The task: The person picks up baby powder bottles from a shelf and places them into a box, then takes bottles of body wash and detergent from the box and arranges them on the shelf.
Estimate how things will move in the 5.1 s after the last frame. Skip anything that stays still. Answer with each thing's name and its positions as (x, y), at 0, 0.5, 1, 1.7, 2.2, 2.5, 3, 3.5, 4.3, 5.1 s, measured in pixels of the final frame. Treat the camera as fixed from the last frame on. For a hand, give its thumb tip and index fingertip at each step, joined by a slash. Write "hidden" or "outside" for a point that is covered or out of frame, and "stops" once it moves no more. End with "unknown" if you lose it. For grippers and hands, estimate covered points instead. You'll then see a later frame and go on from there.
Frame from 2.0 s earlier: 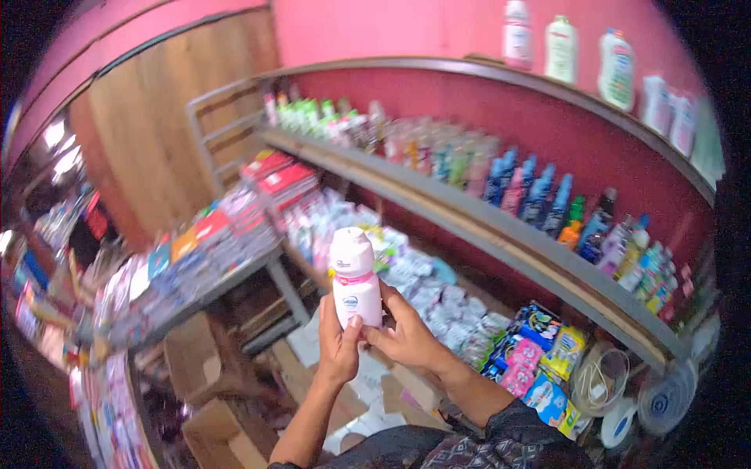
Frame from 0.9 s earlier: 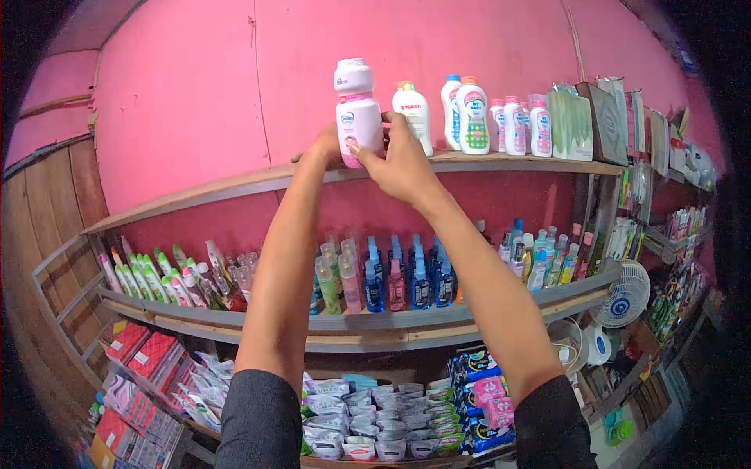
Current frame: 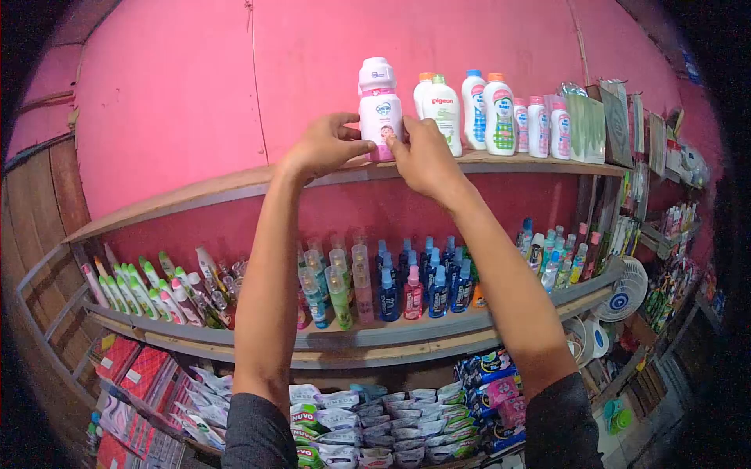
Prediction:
left hand: (375, 145)/(367, 124) (374, 147)/(368, 129) (384, 147)/(353, 128) (395, 147)/(363, 128) (367, 192)/(319, 149) (351, 435)/(323, 425) unknown
right hand: (391, 136)/(406, 133) (393, 144)/(403, 142) (438, 132)/(472, 106) (431, 141)/(472, 115) (415, 175)/(465, 130) (356, 376)/(360, 334) outside unknown

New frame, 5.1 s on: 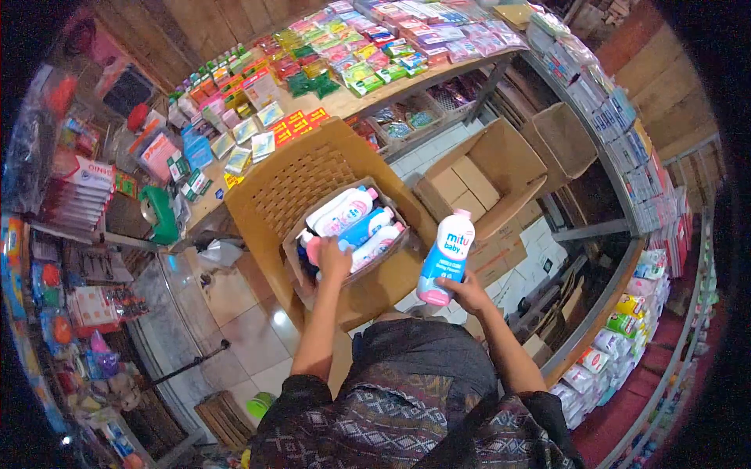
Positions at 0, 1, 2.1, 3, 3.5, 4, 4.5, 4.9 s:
blue Mitu baby powder bottle: (446, 258) (435, 264) (661, 299) hidden hidden hidden hidden hidden
blue Mitu baby powder bottle: (364, 229) (373, 224) (575, 243) (650, 283) (656, 290) (657, 305) (685, 314) hidden
left hand: (349, 249)/(337, 238) (357, 242)/(356, 224) (587, 256)/(581, 250) (656, 279)/(654, 280) (662, 284)/(660, 289) (665, 298)/(664, 302) (692, 309)/(693, 311) unknown
right hand: (440, 281)/(441, 266) (428, 283)/(431, 272) (648, 307)/(649, 291) unknown

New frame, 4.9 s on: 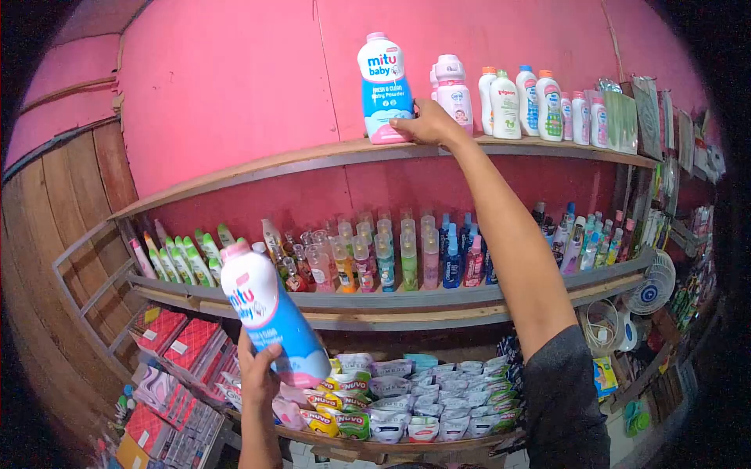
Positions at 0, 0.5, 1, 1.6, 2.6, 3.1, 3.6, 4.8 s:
blue Mitu baby powder bottle: (273, 317) (306, 170) (307, 105) (347, 76) (369, 82) hidden hidden hidden
left hand: (275, 348)/(263, 315) (319, 192)/(301, 170) (319, 147)/(302, 125) (350, 101)/(341, 90) (377, 119)/(378, 107) (386, 114)/(384, 112) (337, 118)/(323, 98) outside
right hand: (391, 126)/(402, 115) (348, 226)/(341, 205) (364, 164)/(374, 141) (384, 160)/(395, 137) (384, 168)/(394, 142) (388, 172)/(395, 143) (392, 173)/(398, 145) (288, 440)/(255, 408)

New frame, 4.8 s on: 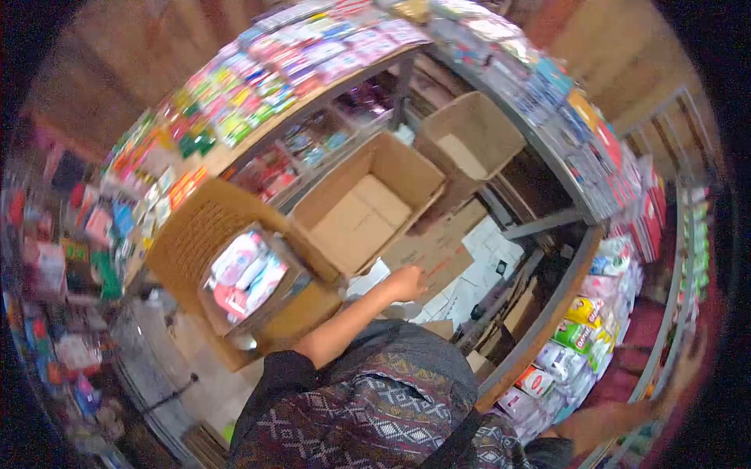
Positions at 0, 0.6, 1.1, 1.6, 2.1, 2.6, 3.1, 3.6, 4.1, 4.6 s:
white My Baby bottle with pink cap: (235, 259) (225, 259) (238, 259) (276, 283) (303, 288) (336, 266) (463, 261) (587, 273) hidden hidden
white My Baby bottle with pink cap: (264, 287) (264, 287) (264, 287) (264, 287) (269, 278) (252, 261) (415, 258) (555, 259) (635, 260) (624, 232)
left hand: (424, 288)/(420, 273) (233, 276)/(220, 264) (242, 275)/(230, 262) (267, 287)/(266, 280) (267, 292)/(257, 277) (246, 262)/(262, 254) (405, 255)/(419, 253) (556, 249)/(559, 256) (639, 257)/(636, 271) (619, 230)/(613, 240)
right hand: (689, 330)/(701, 321) (337, 314)/(341, 293) (327, 317)/(329, 296) (293, 311)/(293, 292) (310, 314)/(315, 300) (328, 295)/(338, 276) (433, 284)/(444, 266) (561, 285)/(568, 280) unknown

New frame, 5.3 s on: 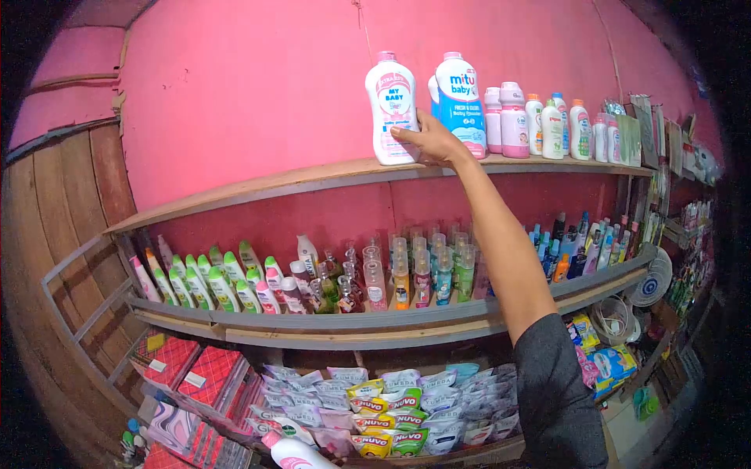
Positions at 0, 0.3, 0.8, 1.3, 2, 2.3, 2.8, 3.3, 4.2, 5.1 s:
white My Baby bottle with pink cap: (299, 454) (313, 448) (270, 266) (328, 108) (344, 116) stops
left hand: (310, 453)/(316, 438) (311, 446)/(313, 428) (270, 279)/(266, 267) (338, 124)/(333, 116) (350, 139)/(349, 127) (353, 142)/(353, 130) (348, 147)/(337, 134) (390, 150)/(383, 138) (394, 311)/(390, 275) outside
right hand: (390, 130)/(393, 119) (391, 135)/(396, 124) (391, 169)/(407, 144) (340, 175)/(358, 141) (401, 160)/(413, 139) (400, 163)/(414, 142) (396, 170)/(412, 151) (399, 178)/(414, 158) (481, 356)/(499, 332) unknown

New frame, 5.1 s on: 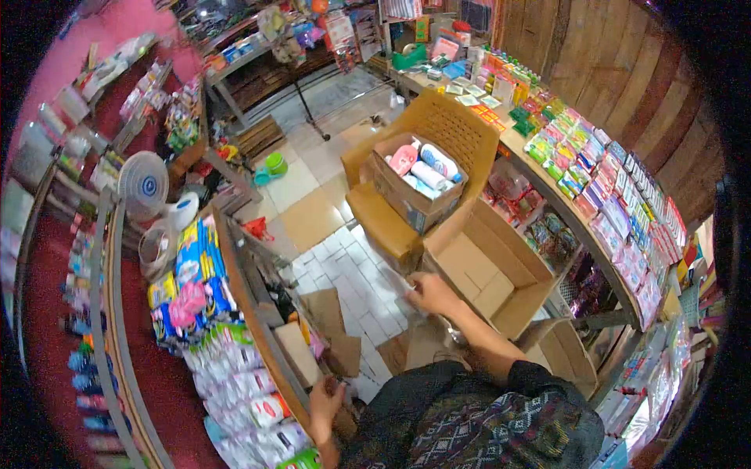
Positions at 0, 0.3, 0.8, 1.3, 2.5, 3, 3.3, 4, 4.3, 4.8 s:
white My Baby bottle with blue cap: (439, 162) (439, 162) (435, 156) (429, 153) (364, 206) (347, 217) (338, 237) (325, 366) outside hidden
pink pump bottle: (402, 158) (402, 158) (402, 158) (402, 158) (402, 158) (404, 153) (411, 154) (343, 270) (316, 376) (259, 465)
left hand: (344, 385)/(331, 376) (359, 322)/(350, 317) (355, 223)/(347, 218) (380, 230)/(373, 224) (381, 214)/(370, 213) (367, 222)/(348, 223) (359, 241)/(342, 244) (343, 370)/(333, 366) outside unknown
right hand: (410, 291)/(413, 285) (430, 187)/(438, 183) (444, 173)/(455, 163) (437, 166)/(449, 161) (408, 161)/(413, 173) (391, 156)/(416, 164) (408, 153)/(405, 158) (352, 256)/(342, 279) (315, 360)/(312, 377) (269, 457)/(260, 459)

